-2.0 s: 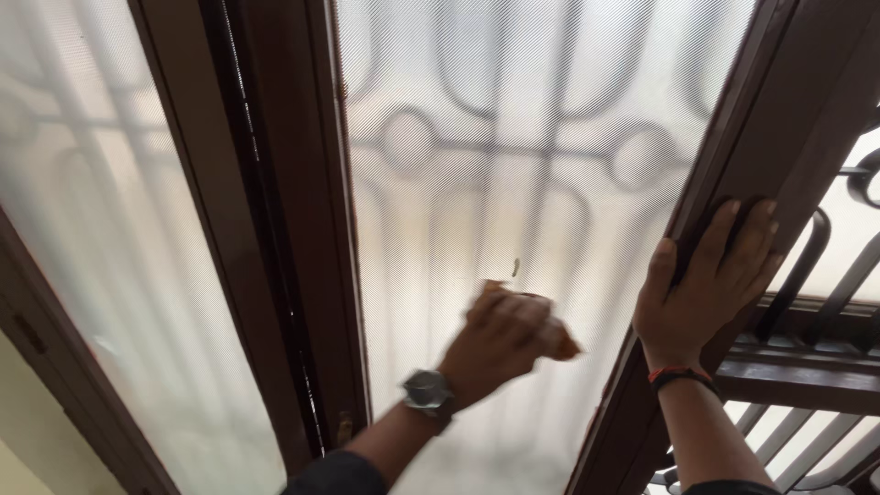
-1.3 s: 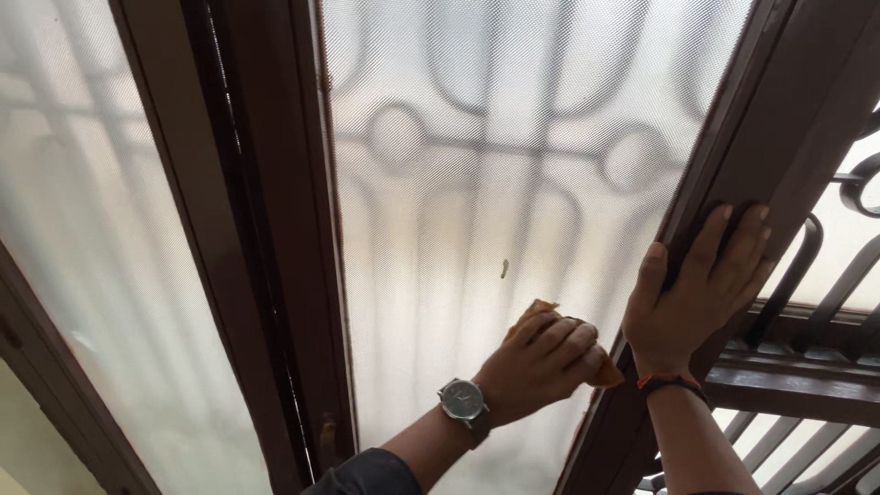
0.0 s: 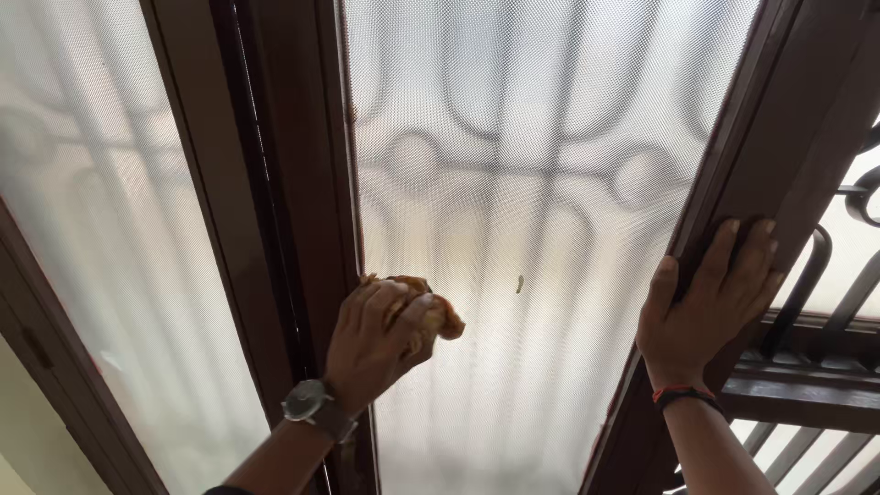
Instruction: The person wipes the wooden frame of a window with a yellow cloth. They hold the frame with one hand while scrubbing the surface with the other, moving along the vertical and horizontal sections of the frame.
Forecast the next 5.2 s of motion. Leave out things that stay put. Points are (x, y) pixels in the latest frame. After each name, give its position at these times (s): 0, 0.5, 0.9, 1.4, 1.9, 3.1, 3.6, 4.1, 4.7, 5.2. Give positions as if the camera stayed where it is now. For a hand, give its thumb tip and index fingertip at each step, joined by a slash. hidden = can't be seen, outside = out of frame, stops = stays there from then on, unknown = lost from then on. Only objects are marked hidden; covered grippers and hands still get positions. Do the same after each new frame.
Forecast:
yellow cloth: (419, 308) (570, 341) (417, 312) (547, 329) (421, 313) (480, 312) (439, 306) (545, 296) (433, 267) (560, 323)
left hand: (441, 327)/(443, 300) (576, 360)/(592, 344) (441, 331)/(442, 313) (552, 345)/(557, 325) (438, 334)/(428, 299) (497, 329)/(493, 305) (456, 322)/(450, 293) (553, 321)/(558, 300) (457, 284)/(455, 256) (596, 352)/(597, 332)
right hand: (667, 259)/(730, 222) (662, 258)/(727, 221) (663, 260)/(727, 225) (648, 275)/(711, 235) (660, 278)/(723, 239) (646, 275)/(710, 238) (648, 274)/(709, 238) (650, 274)/(711, 237) (656, 275)/(720, 238) (652, 270)/(714, 232)

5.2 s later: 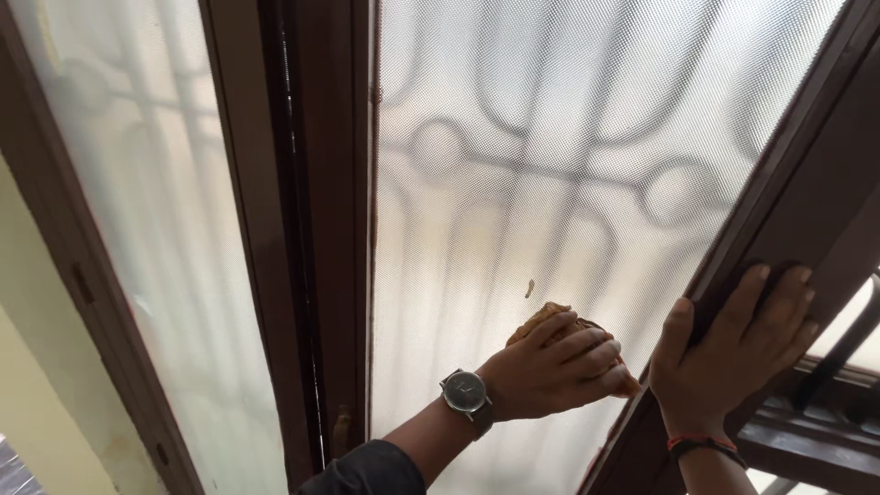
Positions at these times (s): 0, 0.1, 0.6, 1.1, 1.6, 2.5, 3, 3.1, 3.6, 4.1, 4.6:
yellow cloth: (575, 346) (566, 346) (449, 277) (567, 351) (784, 361) (789, 269) (739, 326) (726, 342) (733, 323) (764, 326) (786, 297)
left hand: (611, 383)/(613, 362) (596, 365)/(603, 353) (474, 294)/(467, 261) (586, 371)/(605, 358) (754, 398)/(760, 322) (632, 360)/(635, 309) (619, 312)/(628, 267) (609, 296)/(608, 242) (612, 301)/(611, 245) (612, 306)/(610, 252) (611, 308)/(609, 255)
right hand: (684, 303)/(760, 270) (680, 301)/(755, 268) (671, 296)/(738, 260) (674, 307)/(745, 273) (785, 376)/(760, 339) (748, 316)/(774, 251) (706, 356)/(721, 320) (700, 368)/(703, 334) (706, 367)/(704, 326) (726, 355)/(738, 316) (732, 347)/(748, 303)

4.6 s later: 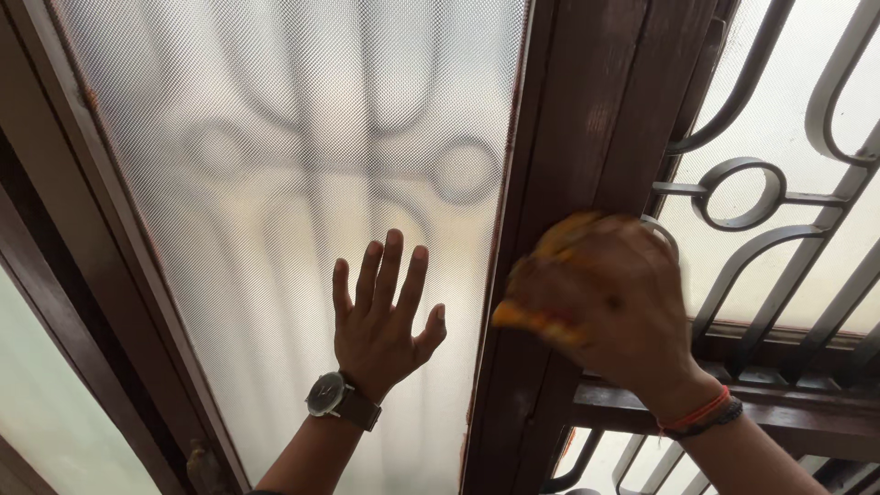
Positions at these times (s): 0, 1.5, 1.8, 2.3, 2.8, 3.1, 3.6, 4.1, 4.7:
yellow cloth: (561, 278) (587, 276) (574, 301) (567, 300) (534, 345) (551, 323) (531, 353) (531, 359) (540, 349)
right hand: (524, 331)/(525, 288) (542, 317)/(562, 278) (542, 342)/(550, 303) (542, 338)/(561, 297) (494, 372)/(495, 337) (521, 352)/(531, 311) (498, 387)/(489, 349) (503, 391)/(485, 357) (505, 377)/(488, 345)

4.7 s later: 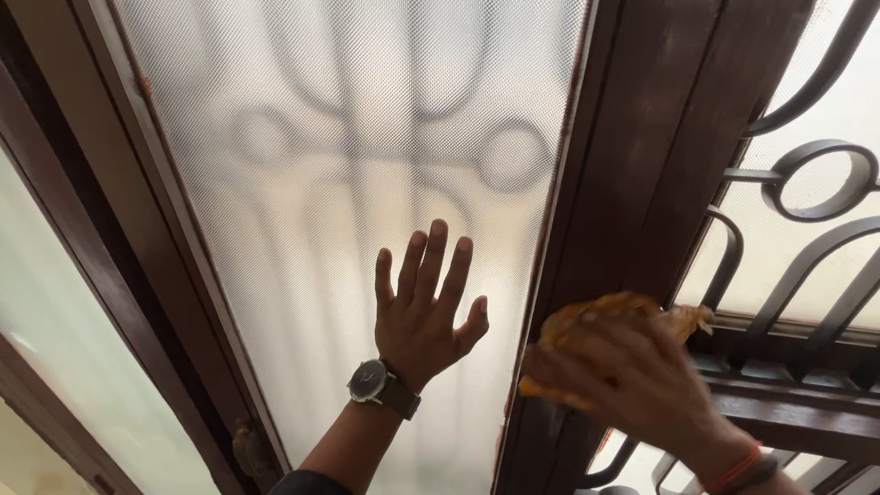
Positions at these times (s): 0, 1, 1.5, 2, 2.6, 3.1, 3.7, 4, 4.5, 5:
yellow cloth: (591, 344) (595, 315) (602, 292) (594, 306) (617, 266) (642, 266) (622, 282) (600, 303) (620, 262) (607, 290)
right hand: (553, 371)/(536, 339) (565, 354)/(549, 326) (556, 341)/(562, 302) (563, 357)/(561, 318) (583, 319)/(607, 265) (613, 315)/(633, 267) (590, 332)/(592, 289) (560, 351)/(559, 306) (583, 320)/(608, 259) (566, 336)/(569, 288)

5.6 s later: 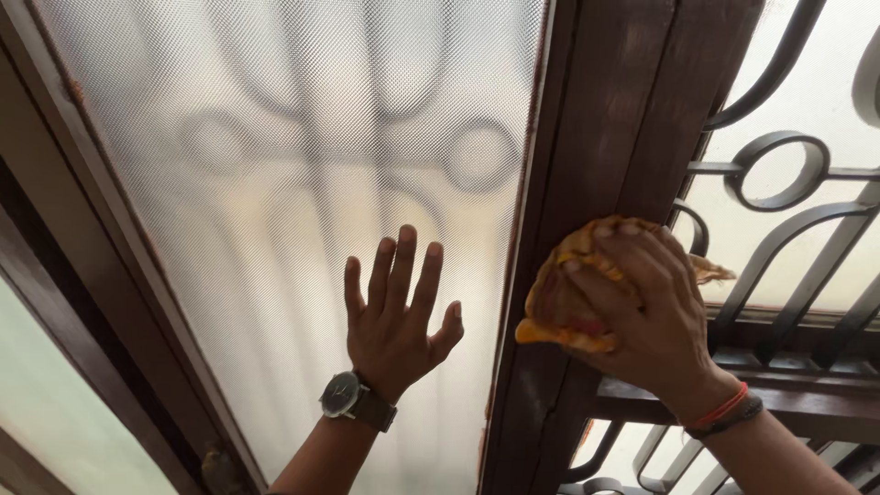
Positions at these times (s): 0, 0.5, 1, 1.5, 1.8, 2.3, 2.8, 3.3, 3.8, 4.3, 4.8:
yellow cloth: (591, 283) (604, 280) (578, 314) (533, 375) (569, 290) (573, 291) (565, 315) (548, 371) (540, 367) (546, 316) (576, 275)
right hand: (546, 345)/(558, 289) (555, 325)/(566, 277) (548, 353)/(538, 318) (504, 405)/(483, 369) (533, 346)/(547, 294) (538, 346)/(542, 297) (532, 350)/(528, 311) (527, 379)/(498, 370) (510, 381)/(491, 359) (518, 364)/(518, 314) (550, 324)/(548, 272)

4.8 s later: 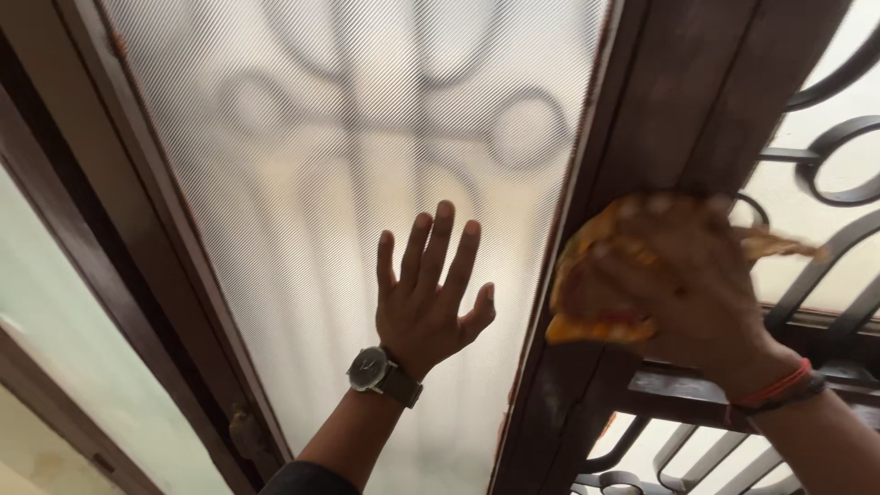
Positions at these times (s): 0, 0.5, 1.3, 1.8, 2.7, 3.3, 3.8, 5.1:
yellow cloth: (622, 268) (582, 333) (597, 312) (575, 318) (610, 343) (555, 357) (567, 362) (592, 338)
right hand: (586, 318)/(592, 263) (559, 367)/(526, 327) (554, 360)/(566, 307) (520, 371)/(540, 316) (548, 358)/(625, 321) (521, 365)/(562, 333) (517, 382)/(562, 346) (528, 351)/(600, 313)

